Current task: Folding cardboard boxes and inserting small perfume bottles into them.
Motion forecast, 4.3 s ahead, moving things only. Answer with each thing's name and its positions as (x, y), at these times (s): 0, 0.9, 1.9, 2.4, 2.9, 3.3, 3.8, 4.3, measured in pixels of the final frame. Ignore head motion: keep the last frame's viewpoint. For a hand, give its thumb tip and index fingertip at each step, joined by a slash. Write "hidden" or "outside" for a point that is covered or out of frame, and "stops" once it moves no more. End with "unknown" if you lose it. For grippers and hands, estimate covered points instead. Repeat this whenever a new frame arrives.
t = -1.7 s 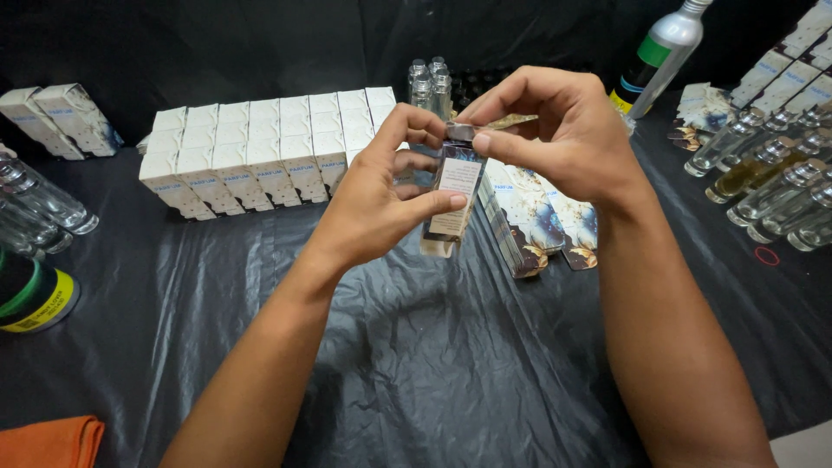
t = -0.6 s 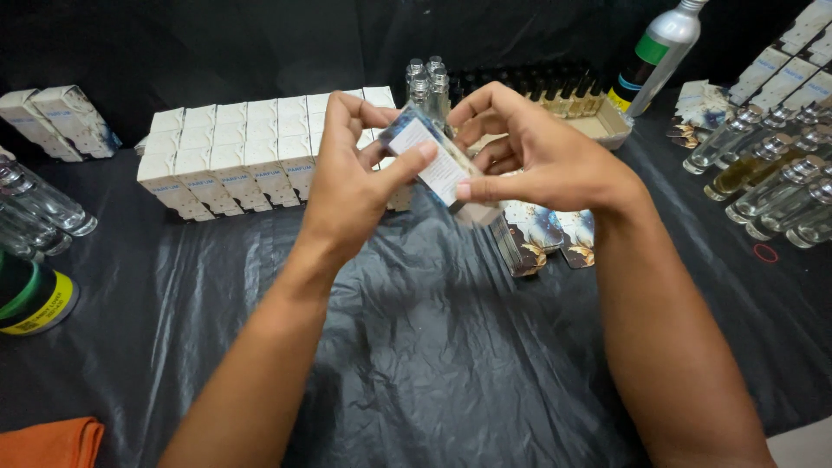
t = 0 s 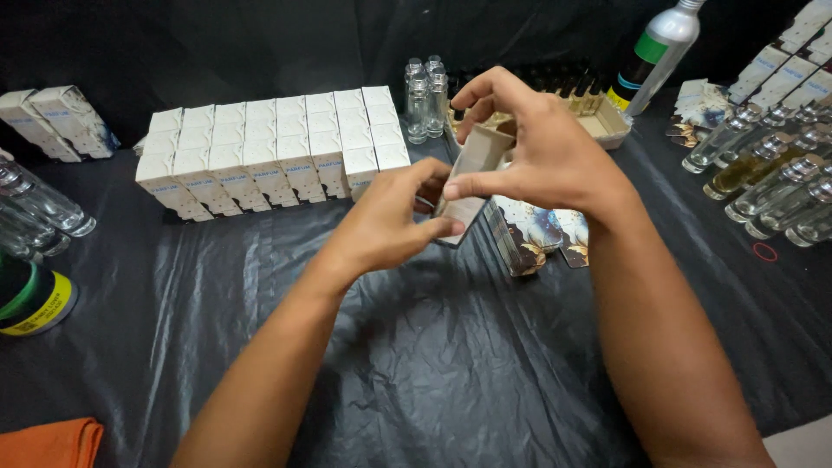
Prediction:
printed cardboard perfume box: (469, 186) (456, 217) (459, 214) (456, 219) stops
small perfume bottle with black cap: hidden (496, 109) (498, 109) (462, 202) hidden hidden hidden hidden
left hand: (462, 231)/(457, 195) (464, 243)/(444, 210) (466, 246)/(449, 210) (467, 247)/(449, 211) (464, 247)/(448, 214) (466, 248)/(448, 212) (463, 242)/(432, 181) (463, 239)/(455, 195)
right hand: (446, 195)/(461, 112) (494, 112)/(485, 90) (528, 89)/(535, 68) (461, 203)/(459, 193) (460, 216)/(460, 211) (461, 218)/(459, 223) (492, 199)/(488, 168) (476, 216)/(464, 198)

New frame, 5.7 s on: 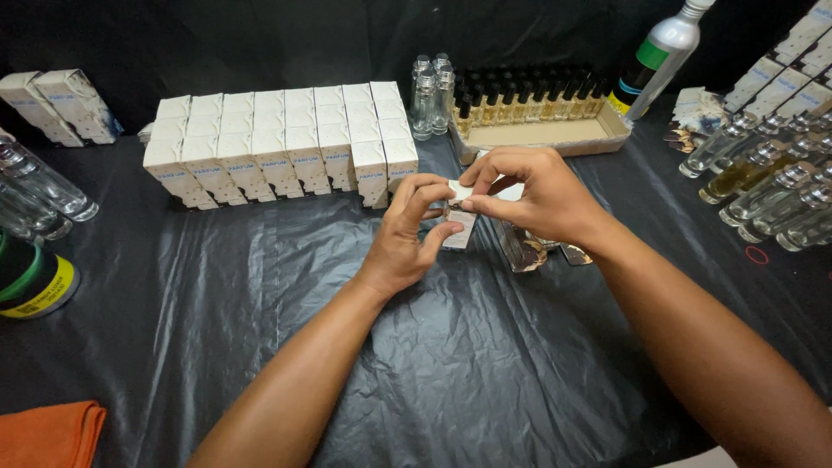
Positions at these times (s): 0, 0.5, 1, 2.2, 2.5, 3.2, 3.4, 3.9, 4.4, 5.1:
printed cardboard perfume box: (459, 218) (454, 221) (458, 209) (330, 184) (330, 180) (332, 180) stops
printed cardboard perfume box: (576, 251) (576, 251) (576, 251) (576, 251) (576, 251) (576, 251) (576, 251) (576, 251) (576, 211) (597, 135)
left hand: (461, 222)/(454, 194) (454, 214)/(456, 199) (462, 235)/(452, 187) (326, 190)/(312, 158) (333, 197)/(323, 157) (340, 199)/(308, 149) (340, 201)/(295, 152) (435, 200)/(411, 207) (524, 235)/(507, 237) (522, 194)/(483, 149)
right hand: (464, 203)/(476, 198) (475, 219)/(468, 207) (449, 215)/(474, 188) (401, 196)/(412, 135) (395, 196)/(402, 153) (399, 191)/(403, 171) (419, 193)/(419, 151) (551, 175)/(559, 164) (561, 217)/(581, 203) (580, 154)/(590, 105)

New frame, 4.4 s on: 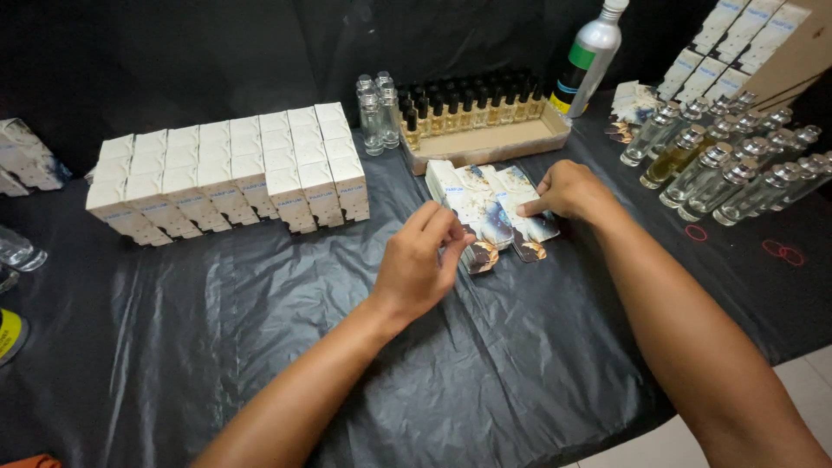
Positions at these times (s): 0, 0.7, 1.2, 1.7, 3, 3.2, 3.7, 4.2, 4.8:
printed cardboard perfume box: (523, 208) (482, 138) (299, 144) (284, 146) (296, 141) (291, 140) (289, 135) (254, 154) (309, 165)
left hand: (474, 236)/(458, 240) (462, 198)/(426, 159) (411, 165)/(397, 134) (374, 156)/(377, 146) (349, 140)/(328, 163) (345, 136)/(321, 147) (352, 147)/(334, 101) (395, 192)/(377, 146) (416, 216)/(401, 178)
right hand: (520, 215)/(538, 200) (517, 154)/(521, 109) (402, 224)/(390, 144) (393, 158)/(423, 132) (373, 158)/(401, 151) (361, 160)/(393, 147) (386, 161)/(402, 139) (423, 86)/(424, 104) (423, 144)/(414, 115)

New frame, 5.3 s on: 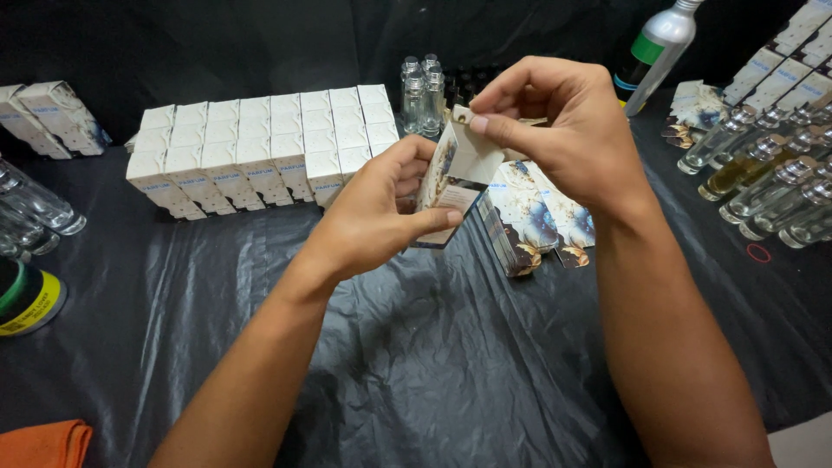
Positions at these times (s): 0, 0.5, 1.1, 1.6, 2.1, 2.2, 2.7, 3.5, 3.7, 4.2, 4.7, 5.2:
printed cardboard perfume box: (458, 179) (458, 187) (460, 194) (463, 194) (460, 195) (461, 195) (458, 193) (433, 153) (438, 198) (453, 214) (447, 206) (447, 209)
left hand: (463, 220)/(454, 173) (467, 229)/(458, 184) (468, 233)/(462, 189) (470, 234)/(464, 190) (469, 232)/(462, 189) (469, 233)/(463, 189) (467, 230)/(461, 188) (438, 160)/(364, 98) (446, 158)/(398, 77) (449, 261)/(451, 213) (457, 254)/(444, 193) (466, 239)/(447, 197)
right hand: (467, 124)/(478, 111) (465, 125)/(466, 119) (476, 135)/(467, 121) (464, 129)/(472, 129) (477, 138)/(472, 128) (465, 135)/(472, 130) (471, 151)/(470, 127) (447, 201)/(446, 148) (466, 214)/(447, 173) (488, 124)/(471, 107) (470, 136)/(471, 136) (483, 149)/(463, 136)

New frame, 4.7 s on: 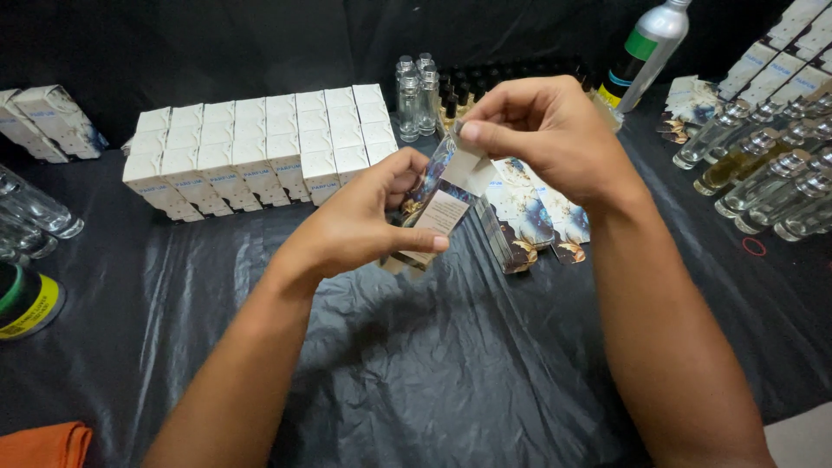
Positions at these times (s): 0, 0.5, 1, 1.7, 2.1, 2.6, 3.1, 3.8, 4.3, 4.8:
printed cardboard perfume box: (438, 203) (438, 207) (439, 203) (439, 203) (439, 203) (440, 197) (423, 160) (432, 167) (437, 188) (431, 196)
left hand: (449, 251)/(435, 190) (458, 236)/(439, 194) (456, 230)/(439, 190) (460, 231)/(439, 190) (460, 231)/(438, 192) (458, 232)/(436, 191) (444, 188)/(391, 104) (453, 202)/(411, 112) (457, 212)/(445, 151) (454, 209)/(417, 142)
right hand: (459, 133)/(461, 134) (474, 146)/(453, 133) (477, 141)/(451, 118) (473, 143)/(454, 124) (472, 141)/(456, 122) (466, 132)/(461, 117) (457, 132)/(449, 93) (463, 124)/(454, 124) (479, 88)/(473, 60) (448, 143)/(454, 134)

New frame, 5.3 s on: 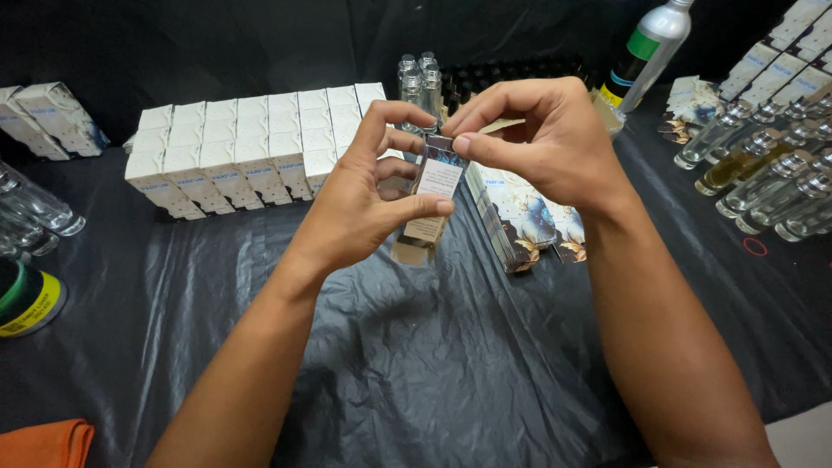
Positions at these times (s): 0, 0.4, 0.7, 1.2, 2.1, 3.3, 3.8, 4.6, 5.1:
printed cardboard perfume box: (432, 195) (428, 182) (442, 181) (460, 196) (452, 217) (449, 229) stops
small perfume bottle with black cap: hidden hidden hidden hidden (461, 118) (454, 209) hidden hidden hidden
left hand: (456, 209)/(430, 128) (444, 172)/(399, 130) (433, 169)/(389, 132) (466, 247)/(442, 205) (466, 254)/(418, 190) (462, 241)/(438, 179) (461, 239)/(432, 179) (459, 236)/(452, 200) (453, 225)/(452, 203)
right hand: (452, 144)/(459, 139) (446, 197)/(441, 124) (460, 190)/(462, 123) (486, 91)/(477, 91) (466, 106)/(459, 101) (454, 209)/(448, 201) (450, 206)/(444, 212) (477, 213)/(466, 201) (460, 189)/(459, 178)

